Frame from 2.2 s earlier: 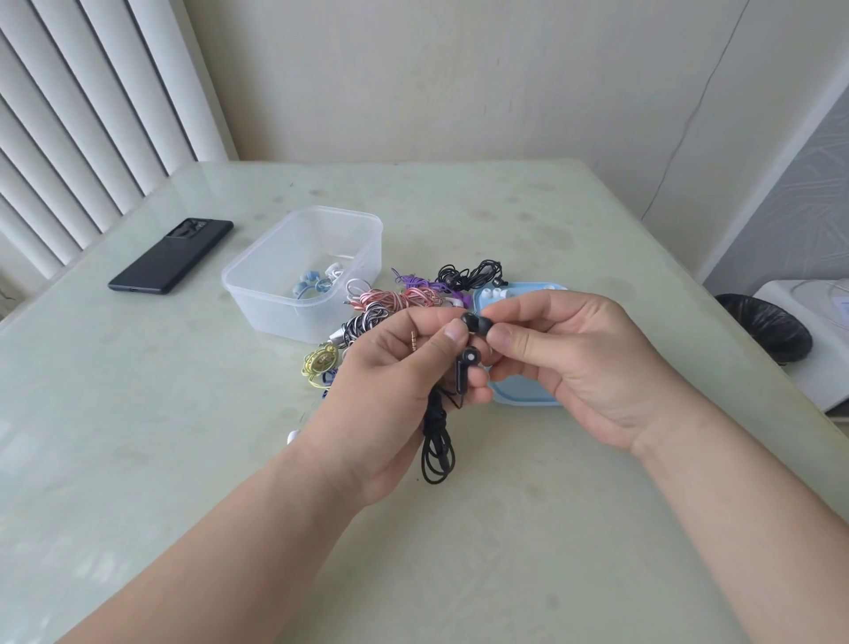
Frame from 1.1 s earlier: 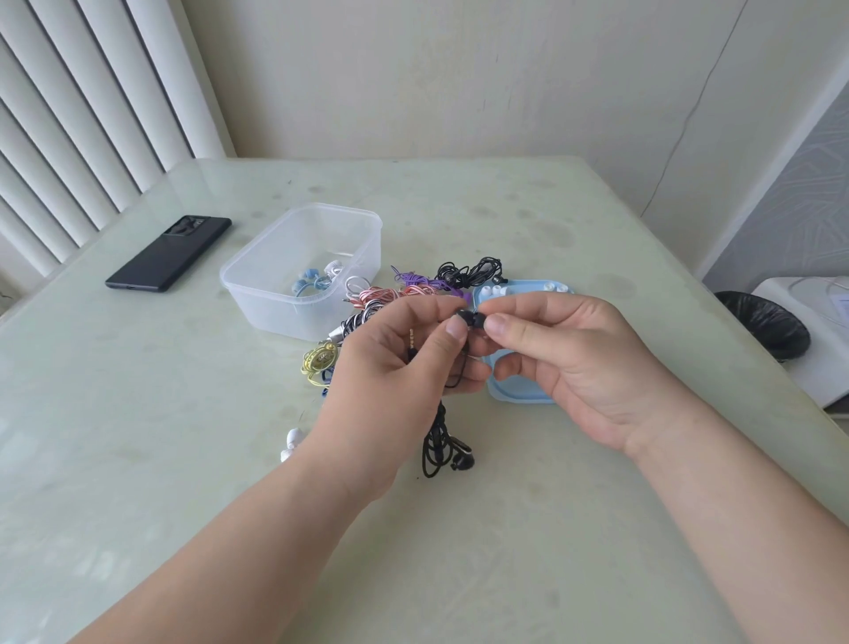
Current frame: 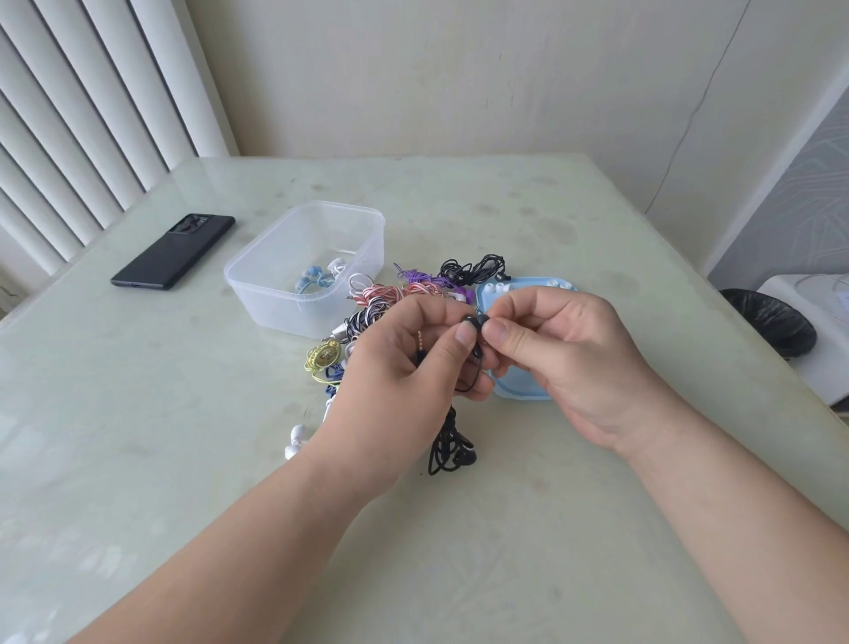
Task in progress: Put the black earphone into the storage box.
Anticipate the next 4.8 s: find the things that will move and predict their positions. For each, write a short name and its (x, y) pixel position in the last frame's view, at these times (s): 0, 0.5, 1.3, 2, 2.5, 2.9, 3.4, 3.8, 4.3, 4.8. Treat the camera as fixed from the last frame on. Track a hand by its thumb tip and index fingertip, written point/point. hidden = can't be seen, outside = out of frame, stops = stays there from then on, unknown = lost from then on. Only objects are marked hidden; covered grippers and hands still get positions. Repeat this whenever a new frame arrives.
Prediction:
black earphone: (448, 428) (444, 425) (444, 427) (441, 423) (412, 399) (414, 374) (438, 380) (442, 425) (447, 437) (456, 440)
black ear tip: (483, 320) (473, 314) (479, 313) (476, 315) (431, 287) hidden hidden hidden hidden hidden
black ear tip: hidden hidden hidden hidden hidden (570, 355) (570, 355) (570, 355) (570, 355) (537, 338)
left hand: (460, 331)/(473, 334) (454, 325)/(465, 326) (459, 325)/(467, 328) (458, 325)/(466, 326) (425, 302)/(449, 276) (415, 276)/(426, 273) (414, 297)/(431, 288) (476, 338)/(500, 325) (496, 354)/(497, 339) (510, 358)/(507, 340)
right hand: (487, 328)/(487, 332) (479, 325)/(486, 316) (488, 328)/(492, 314) (493, 313)/(488, 307) (460, 371)/(477, 368) (437, 419)/(448, 415) (488, 360)/(474, 353) (488, 316)/(499, 336) (583, 292)/(599, 316) (570, 354)/(572, 359)

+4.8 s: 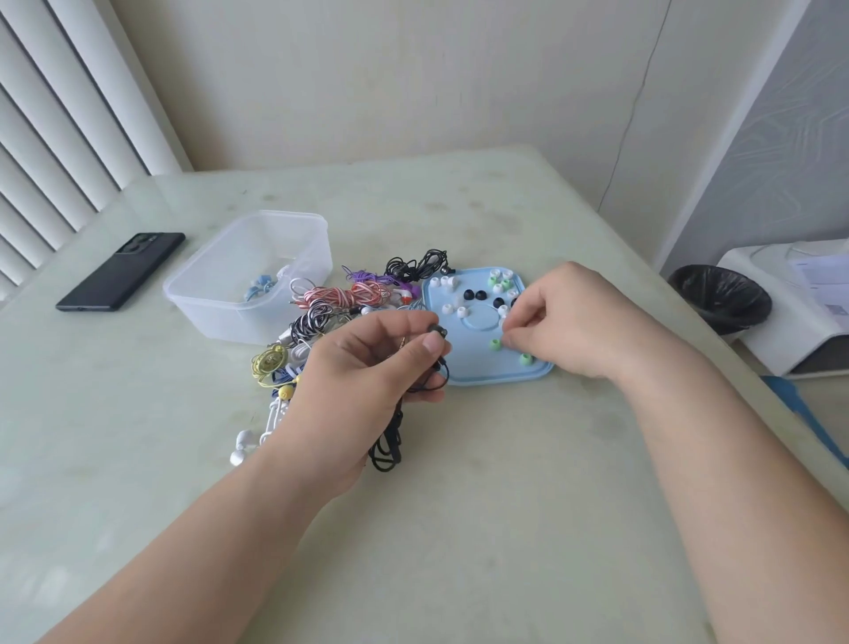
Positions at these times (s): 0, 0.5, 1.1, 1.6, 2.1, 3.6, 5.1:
black earphone: (391, 428) (372, 413) (365, 413) (366, 421) (371, 431) (366, 424) (362, 408)
black ear tip: (465, 324) (415, 306) (410, 310) (407, 316) (408, 318) (394, 309) (385, 307)
left hand: (436, 345)/(437, 329) (401, 323)/(404, 301) (400, 321)/(402, 296) (395, 326)/(406, 302) (396, 329)/(409, 308) (394, 325)/(392, 310) (384, 322)/(394, 297)
right hand: (508, 337)/(509, 342) (429, 315)/(417, 303) (423, 317)/(408, 306) (423, 326)/(408, 312) (423, 330)/(409, 314) (411, 317)/(405, 315) (406, 301)/(390, 314)

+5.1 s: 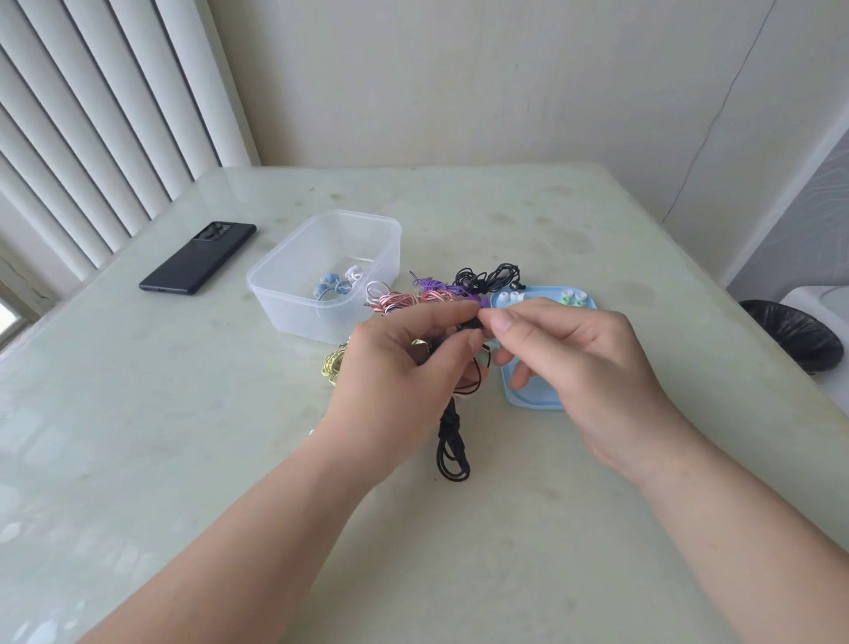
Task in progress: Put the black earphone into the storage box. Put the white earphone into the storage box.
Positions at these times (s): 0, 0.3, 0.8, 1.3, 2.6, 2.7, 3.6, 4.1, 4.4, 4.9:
black earphone: (450, 425) (448, 380) (484, 337) (403, 227) (332, 285) stops
white earphone: (318, 441) (318, 441) (318, 441) (318, 441) (356, 382) (396, 318) (444, 357) (438, 381) (442, 386) (437, 375)
black ear tip: (478, 323) (448, 284) hidden hidden hidden hidden hidden hidden hidden hidden
left hand: (469, 336)/(482, 313) (449, 303)/(447, 281) (463, 320)/(465, 300) (391, 254)/(383, 208) (379, 384)/(381, 358) (408, 339)/(422, 293) (467, 361)/(466, 324) (453, 337)/(442, 309) (445, 336)/(427, 294) (452, 331)/(450, 318)
right hand: (499, 318)/(480, 330) (464, 381)/(463, 301) (489, 335)/(498, 317) (455, 237)/(452, 253) (457, 351)/(446, 353) (469, 328)/(450, 325) (471, 374)/(477, 347) (482, 362)/(460, 343) (484, 357)/(461, 344) (489, 355)/(477, 345)

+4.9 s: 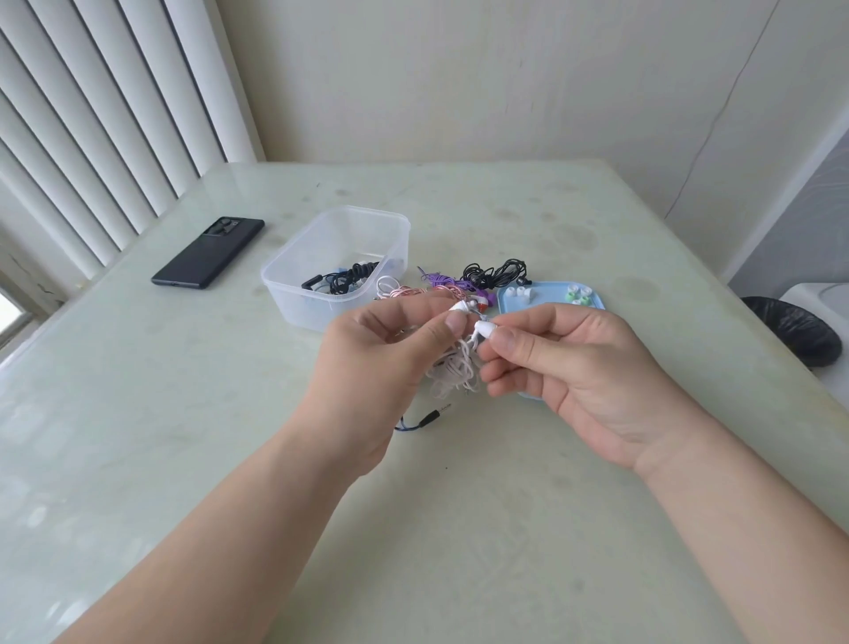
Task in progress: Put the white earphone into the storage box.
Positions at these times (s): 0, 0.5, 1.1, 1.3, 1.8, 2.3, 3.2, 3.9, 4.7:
white earphone: (455, 364) (468, 366) (520, 379) (529, 382) (514, 371) (512, 361) (502, 357) (506, 363) (501, 371)
white ear tip: hidden hidden (613, 361) (593, 352) (535, 329) (532, 320) (511, 316) (521, 314) (518, 323)
left hand: (464, 324)/(461, 311) (473, 337)/(473, 337) (532, 340)/(531, 342) (537, 345)/(536, 345) (516, 342)/(519, 331) (511, 331)/(516, 321) (501, 323)/(500, 321) (508, 324)/(509, 321) (506, 336)/(513, 319)
right hand: (500, 347)/(488, 338) (491, 352)/(491, 348) (619, 317)/(616, 325) (616, 354)/(617, 361) (543, 336)/(541, 329) (539, 330)/(535, 326) (521, 325)/(513, 322) (530, 313)/(515, 319) (534, 318)/(528, 326)

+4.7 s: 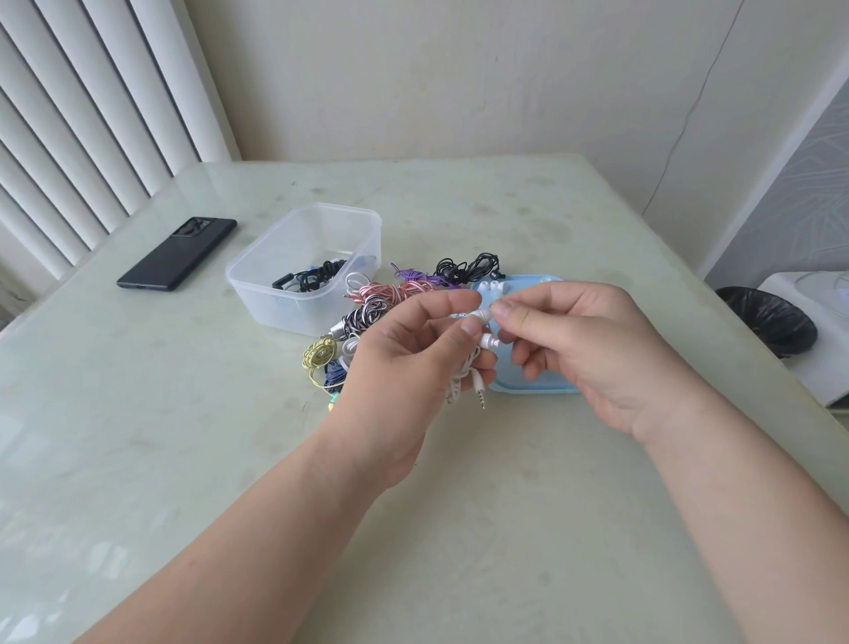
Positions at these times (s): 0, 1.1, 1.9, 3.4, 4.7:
white earphone: (467, 365) (463, 372) (456, 359) (453, 354) (465, 343)
white ear tip: (484, 316) (474, 308) (468, 292) (457, 292) (470, 295)
white ear tip: hidden hidden (491, 315) (474, 313) hidden
left hand: (472, 329)/(478, 312) (480, 339)/(472, 306) (473, 328)/(463, 300) (462, 321)/(450, 301) (474, 327)/(466, 300)
right hand: (500, 311)/(495, 319) (523, 312)/(525, 310) (499, 329)/(489, 313) (485, 325)/(480, 317) (487, 318)/(472, 311)

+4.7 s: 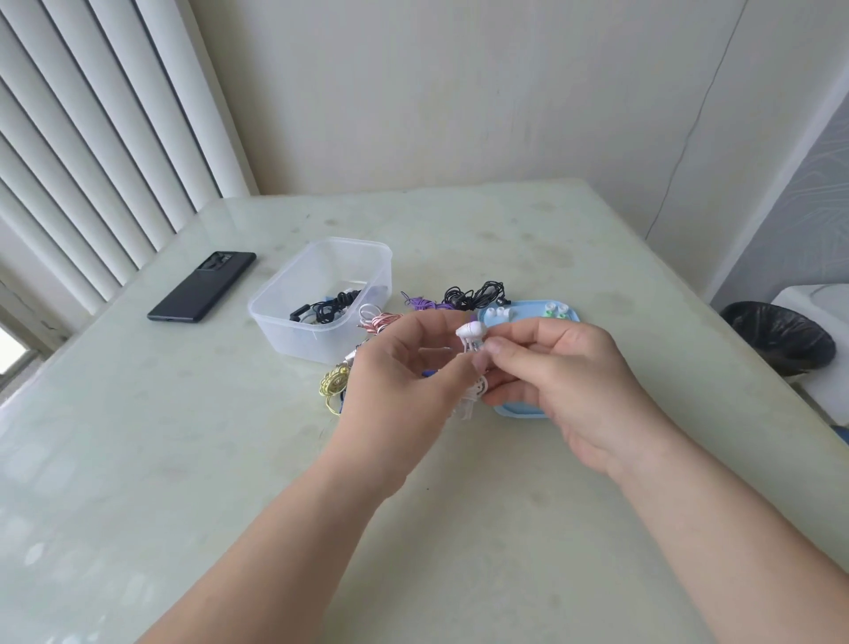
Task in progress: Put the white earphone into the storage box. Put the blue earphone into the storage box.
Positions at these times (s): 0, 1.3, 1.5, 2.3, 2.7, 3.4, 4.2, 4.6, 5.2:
white earphone: (472, 372) (321, 289) stops
dark blue earphone: (346, 403) (346, 403) (391, 380) (385, 298) (440, 359) (445, 416) (428, 440) (422, 436) (465, 450)
left hand: (481, 356)/(473, 331) (404, 311)/(413, 321) (404, 386)/(379, 366) (429, 236)/(366, 280) (438, 327)/(445, 306) (462, 363)/(465, 357) (456, 367)/(461, 344) (444, 352)/(441, 343) (489, 361)/(489, 354)
right hand: (493, 347)/(479, 341) (478, 322)/(465, 318) (464, 345)/(450, 342) (455, 356)/(448, 317) (492, 350)/(466, 340) (483, 373)/(470, 349) (479, 355)/(470, 359) (482, 359)/(475, 350) (556, 329)/(562, 343)

